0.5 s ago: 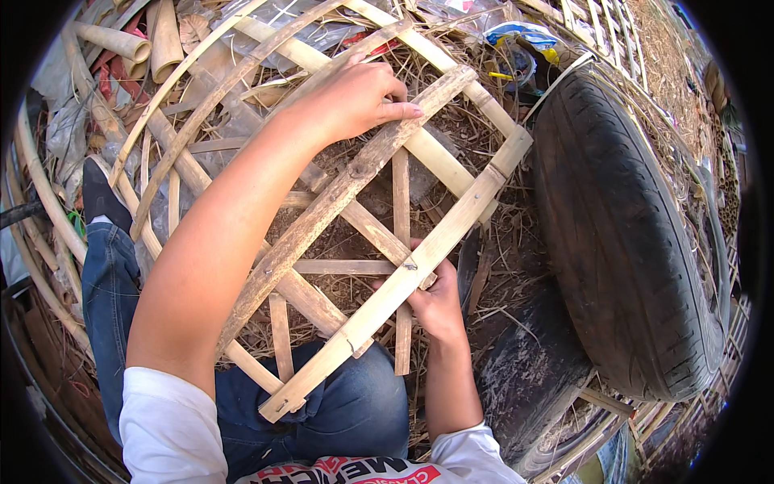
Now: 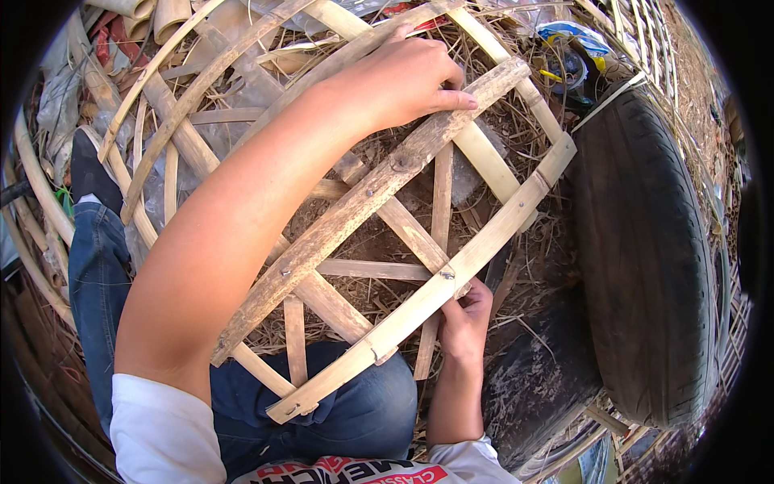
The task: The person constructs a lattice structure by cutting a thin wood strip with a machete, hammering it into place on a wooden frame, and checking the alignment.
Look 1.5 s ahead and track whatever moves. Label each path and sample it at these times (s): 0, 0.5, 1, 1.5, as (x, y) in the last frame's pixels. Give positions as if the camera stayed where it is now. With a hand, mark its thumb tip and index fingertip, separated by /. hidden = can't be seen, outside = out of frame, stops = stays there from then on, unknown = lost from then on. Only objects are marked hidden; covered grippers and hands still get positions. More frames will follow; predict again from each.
bamboo lattice frame: (339, 169) (343, 166) (340, 183) (275, 456)
thin flat wood strip: (438, 248) (455, 254) (466, 350) (472, 469)
left hand: (474, 107)/(451, 86) (480, 93)/(448, 74) (473, 90)/(461, 51) outside
right hand: (434, 288)/(432, 277) (449, 296)/(440, 295) (467, 366)/(456, 370) outside

